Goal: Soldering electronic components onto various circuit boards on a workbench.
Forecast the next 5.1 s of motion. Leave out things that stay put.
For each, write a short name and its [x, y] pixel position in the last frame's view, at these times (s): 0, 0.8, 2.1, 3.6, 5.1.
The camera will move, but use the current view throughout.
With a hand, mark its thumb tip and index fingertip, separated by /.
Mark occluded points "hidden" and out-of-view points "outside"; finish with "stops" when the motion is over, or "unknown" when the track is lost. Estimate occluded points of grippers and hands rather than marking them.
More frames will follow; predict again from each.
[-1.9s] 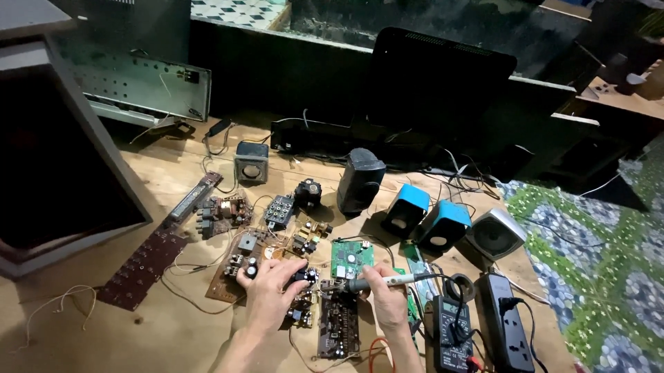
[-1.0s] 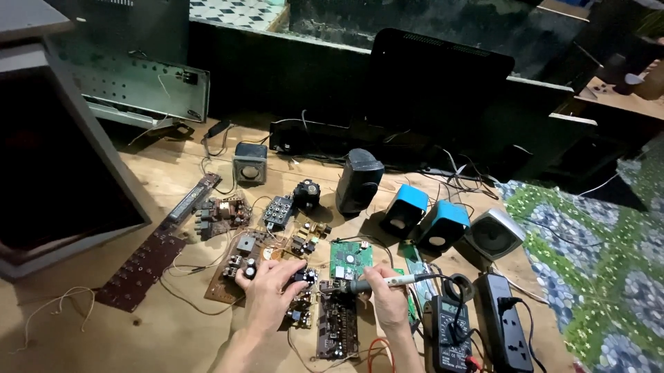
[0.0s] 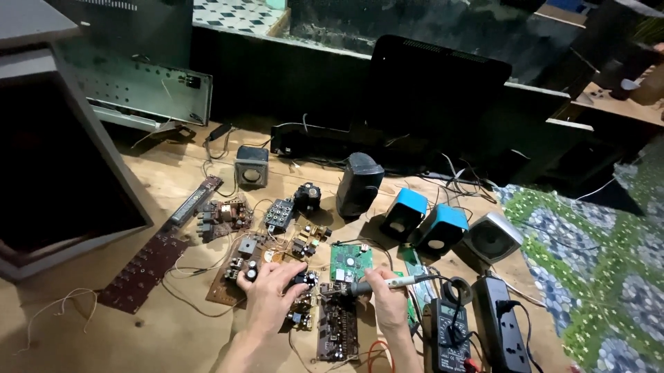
grey and white soldering iron: [381, 285] [377, 291] [372, 324] stops
left hand: [308, 286]/[305, 265] [292, 290]/[290, 267] [294, 291]/[299, 268] stops
right hand: [367, 270]/[366, 287] [365, 280]/[367, 289] [353, 308]/[351, 315] [353, 304]/[350, 315] [354, 303]/[354, 318]

